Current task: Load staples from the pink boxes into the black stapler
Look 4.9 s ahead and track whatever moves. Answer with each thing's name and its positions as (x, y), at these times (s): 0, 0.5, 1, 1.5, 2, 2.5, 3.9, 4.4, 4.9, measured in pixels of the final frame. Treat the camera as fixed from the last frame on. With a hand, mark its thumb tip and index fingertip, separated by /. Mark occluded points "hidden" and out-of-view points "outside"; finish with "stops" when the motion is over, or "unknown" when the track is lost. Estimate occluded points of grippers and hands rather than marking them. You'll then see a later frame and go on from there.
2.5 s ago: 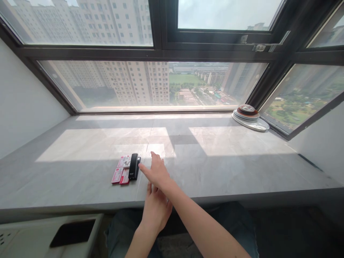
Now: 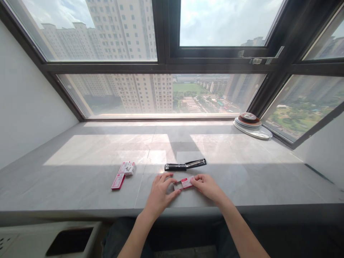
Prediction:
black stapler: (185, 166) (185, 166) (185, 166) (185, 166) (185, 166) (188, 169) (182, 174) (185, 171) (199, 172)
pink staple box: (186, 183) (181, 184) (190, 183) (188, 184) (188, 185) (187, 187) (187, 187) (187, 187) (174, 185)
left hand: (179, 190)/(178, 183) (177, 189)/(178, 183) (176, 184)/(174, 183) (174, 176)/(171, 180) (180, 180)/(179, 187) (175, 179)/(174, 173) (175, 180)/(174, 174) (169, 181)/(176, 172) (169, 189)/(173, 182)
right hand: (191, 180)/(194, 186) (186, 183)/(186, 185) (198, 187)/(198, 180) (191, 187)/(191, 179) (191, 188)/(189, 182) (181, 175)/(179, 174) (188, 170)/(189, 166) (186, 172)/(189, 169) (198, 170)/(200, 169)

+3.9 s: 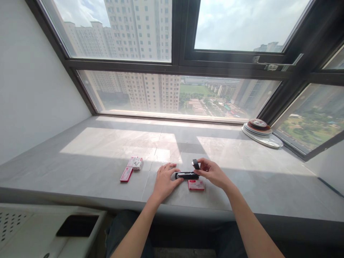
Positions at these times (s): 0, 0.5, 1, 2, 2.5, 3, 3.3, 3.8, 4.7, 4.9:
black stapler: (189, 173) (192, 171) (206, 173) (193, 175) stops
pink staple box: (196, 185) (196, 185) (183, 182) (185, 180) (187, 185) stops
pink staple box: (126, 174) (126, 174) (126, 174) (126, 174) (125, 174) (163, 181) (187, 180) stops
pink staple box: (131, 163) (131, 163) (131, 163) (131, 163) (131, 163) (131, 163) (131, 163) (131, 163) (187, 178) (187, 178)
left hand: (182, 179)/(181, 173) (176, 179)/(184, 171) (176, 186)/(180, 180) (187, 189)/(188, 175) (127, 174)/(120, 168) (166, 189)/(164, 176) (193, 192)/(190, 178) (132, 166)/(134, 156) (192, 188)/(195, 171) (175, 172)/(175, 161)
right hand: (197, 170)/(197, 166) (194, 172)/(196, 169) (206, 171)/(207, 170) (194, 173)/(195, 171) (193, 173)/(193, 172) (193, 174)/(194, 172) (193, 174)/(194, 173) (193, 173)/(194, 173) (195, 173)/(194, 172) (197, 175)/(199, 170)

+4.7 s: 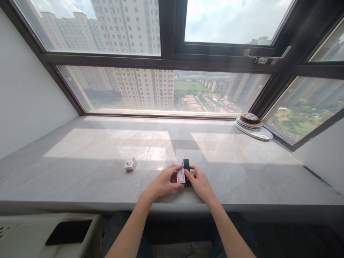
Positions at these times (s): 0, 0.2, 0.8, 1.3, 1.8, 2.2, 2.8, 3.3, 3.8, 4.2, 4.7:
black stapler: (187, 172) (187, 173) (186, 172) (200, 168) (233, 164) stops
pink staple box: (181, 176) (180, 176) (179, 175) (195, 170) (230, 166) stops
small white patterned box: (130, 165) (130, 165) (173, 162) (190, 160) (224, 156) stops
left hand: (185, 186)/(187, 168) (167, 171)/(167, 159) (173, 159)/(173, 162) (192, 162)/(191, 161) (227, 158)/(224, 157) (197, 163)/(194, 157) (152, 176)/(153, 168) (155, 176)/(153, 164) (157, 178)/(155, 165) (177, 174)/(175, 161) unknown
right hand: (188, 170)/(187, 169) (190, 173)/(192, 167) (183, 187)/(183, 171) (199, 182)/(198, 176) (231, 176)/(231, 173) (235, 179)/(238, 168) (198, 179)/(197, 166) (198, 178)/(197, 166) (198, 178)/(197, 166) (189, 176)/(191, 163) (188, 177)/(190, 164)

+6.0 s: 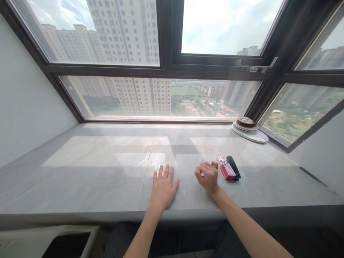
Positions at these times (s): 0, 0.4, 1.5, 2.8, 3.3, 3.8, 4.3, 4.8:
black stapler: (234, 168) (234, 168) (182, 172) (192, 178) (196, 175) (182, 176) (193, 177) (193, 177)
pink staple box: hidden hidden hidden (167, 179) (180, 186) (182, 189) stops
pink staple box: (229, 171) (229, 171) (175, 175) (135, 184) stops
small white patterned box: (222, 161) (222, 161) (175, 164) (173, 162) stops
left hand: (178, 180)/(176, 167) (178, 180)/(176, 168) (176, 175)/(173, 170) (159, 180)/(158, 177) (178, 191)/(178, 181) (178, 197)/(179, 182) (177, 195)/(179, 187) (175, 196)/(177, 188)
right hand: (199, 168)/(202, 176) (194, 163)/(193, 168) (184, 168)/(182, 171) (191, 178)/(195, 171) (199, 178)/(196, 169) (183, 167)/(184, 168) (191, 185)/(193, 193) (189, 180)/(187, 182)

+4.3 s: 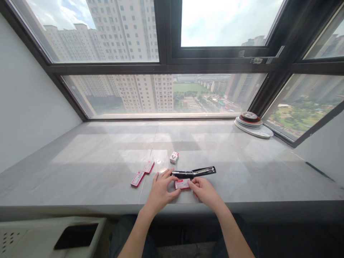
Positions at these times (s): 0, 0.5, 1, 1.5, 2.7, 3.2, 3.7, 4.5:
black stapler: (193, 173) (193, 173) (193, 173) (193, 173) (189, 174) (179, 172) (181, 171) (189, 172)
pink staple box: (182, 184) (182, 184) (177, 185) (177, 185) (185, 184) (185, 185) (147, 180) hidden
left hand: (178, 190)/(179, 182) (175, 191)/(177, 183) (175, 191)/(176, 183) (174, 191)/(176, 181) (178, 182)/(178, 181) (187, 188)/(185, 186) (148, 180)/(144, 181) (174, 167)/(170, 154)
right hand: (191, 180)/(193, 188) (189, 175)/(187, 177) (178, 171)/(178, 177) (173, 175)/(174, 177) (202, 167)/(200, 164) (179, 174)/(179, 170) (182, 171)/(183, 168) (189, 167)/(189, 166)

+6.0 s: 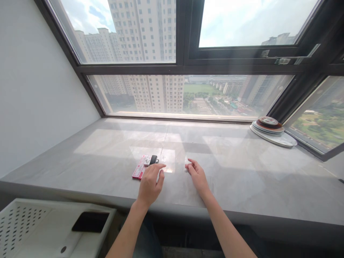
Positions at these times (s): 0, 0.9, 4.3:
right hand: (190, 166)/(189, 160) (206, 177)/(208, 166) (228, 170)/(234, 166)

